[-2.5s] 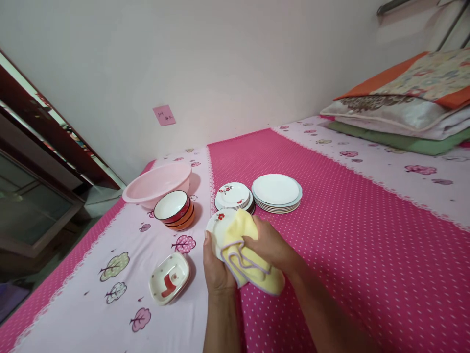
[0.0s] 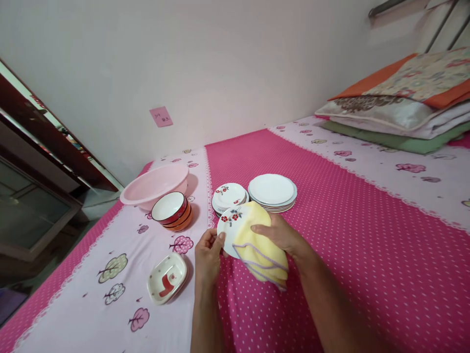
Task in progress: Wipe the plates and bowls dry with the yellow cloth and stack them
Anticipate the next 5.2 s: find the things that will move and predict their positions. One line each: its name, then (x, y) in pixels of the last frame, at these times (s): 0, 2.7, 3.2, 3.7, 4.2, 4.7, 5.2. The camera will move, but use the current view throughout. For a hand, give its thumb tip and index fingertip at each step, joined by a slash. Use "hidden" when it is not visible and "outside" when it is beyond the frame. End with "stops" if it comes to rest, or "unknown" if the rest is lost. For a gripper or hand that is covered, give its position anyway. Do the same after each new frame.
yellow cloth: (261, 247) hidden (273, 255) stops
small white plate with red flowers: (236, 229) (229, 195) stops
red bowl with white inside: (170, 208) (170, 208) (170, 208) (170, 208) (169, 207) (169, 213) (181, 218)
stack of orange bowls: (179, 222) (179, 222) (179, 222) (179, 222) (179, 222) (184, 218) (195, 227)
left hand: (227, 231)/(223, 235) (326, 285)/(332, 284) unknown

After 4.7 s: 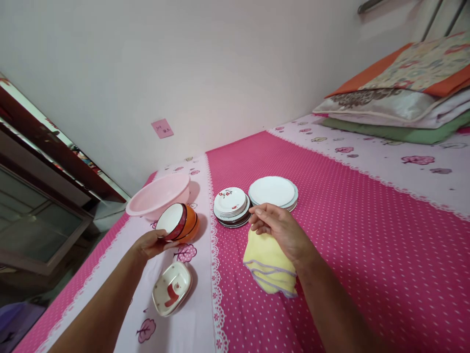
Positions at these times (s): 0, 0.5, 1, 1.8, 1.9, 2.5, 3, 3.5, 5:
yellow cloth: (269, 262) (269, 262) (269, 262) (269, 262) (269, 262) (264, 260) (261, 257) (279, 242) (282, 243)
red bowl with white inside: (173, 222) (183, 226) (183, 224) (144, 221) (135, 228) (219, 240) (220, 241) (223, 243) (225, 238)
stack of orange bowls: (187, 226) (198, 234) (196, 236) (191, 231) stops
left hand: (172, 235)/(175, 225) (180, 236)/(184, 228) (179, 226)/(180, 221) (137, 219)/(137, 211) (131, 229)/(127, 219) (197, 239)/(203, 227) (198, 238)/(200, 229) (202, 237)/(203, 229) (204, 236)/(207, 228)
right hand: (252, 209)/(251, 213) (249, 212)/(249, 216) (249, 216)/(250, 221) (259, 212)/(260, 215) (261, 212)/(262, 214) (257, 255)/(259, 244) (260, 272)/(258, 247) (295, 210)/(290, 210) (254, 260)/(257, 248)

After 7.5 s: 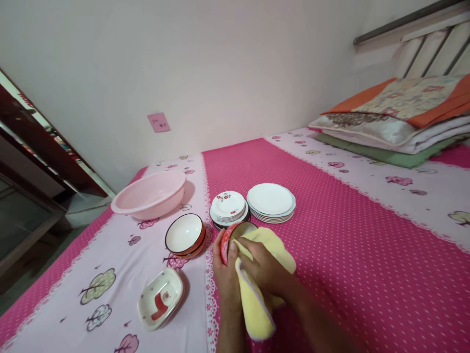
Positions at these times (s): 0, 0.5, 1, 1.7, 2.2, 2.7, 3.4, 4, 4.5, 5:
yellow cloth: (261, 272) (250, 254) (244, 250) (250, 235) (258, 270) (254, 273) (254, 280) (261, 278) (253, 281) (259, 273)
red bowl with white inside: (236, 245) (222, 247) (221, 248) (221, 248) (239, 269) (236, 272) (235, 267) (243, 250) (242, 242) (243, 247)
left hand: (232, 238)/(223, 230) (215, 241)/(210, 233) unknown
right hand: (237, 253)/(229, 251) (228, 294)/(209, 269) (226, 286)/(209, 268) (260, 250)/(245, 235) (250, 273)/(240, 238) (251, 277)/(229, 261) (250, 255)/(244, 238) (245, 246)/(238, 234) (243, 243)/(236, 238) (246, 240)/(239, 226)

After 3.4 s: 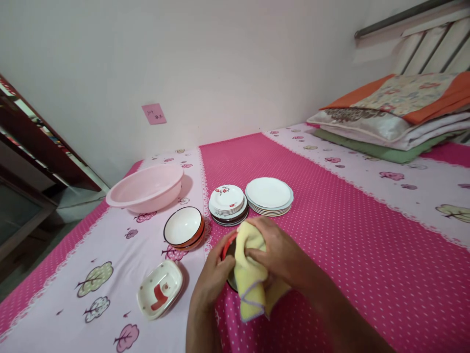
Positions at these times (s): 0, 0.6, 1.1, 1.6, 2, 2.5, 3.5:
yellow cloth: (253, 270) (261, 267) (252, 271) (259, 262) (257, 266) (253, 260) (280, 237)
red bowl with white inside: (235, 258) (243, 241) (242, 234) (243, 238) (242, 234) (240, 227) (229, 235)
left hand: (238, 258)/(243, 233) (243, 253)/(233, 215) (238, 252)/(229, 213) (251, 244)/(229, 213) (241, 247)/(234, 215) (236, 237)/(219, 215) (215, 228)/(209, 222)
right hand: (250, 246)/(244, 230) (246, 237)/(238, 226) (242, 234)/(235, 230) (246, 231)/(239, 218) (248, 235)/(241, 222) (244, 228)/(235, 226) (272, 215)/(274, 209)

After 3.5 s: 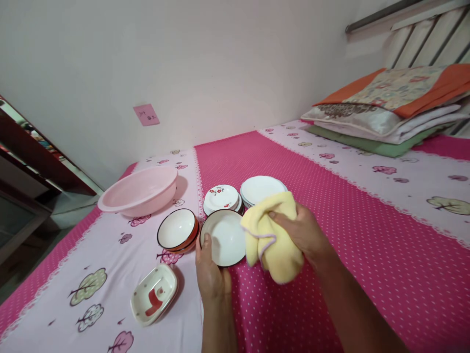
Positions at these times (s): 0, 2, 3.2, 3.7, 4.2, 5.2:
yellow cloth: (273, 237) hidden (258, 217) (256, 231) (254, 243) (277, 211)
red bowl with white inside: (223, 237) (242, 261) (231, 245) (247, 273) (227, 246) (242, 246)
left hand: (208, 231)/(203, 225) (220, 233)/(223, 233) (224, 236)/(224, 235) (235, 238)/(236, 240) (214, 235)/(216, 237) (229, 242)/(228, 241)

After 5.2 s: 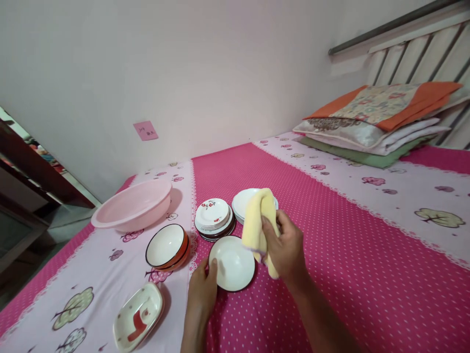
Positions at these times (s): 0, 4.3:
red bowl with white inside: (231, 263) (252, 201)
left hand: (217, 259)/(217, 257) (197, 334)/(204, 321)

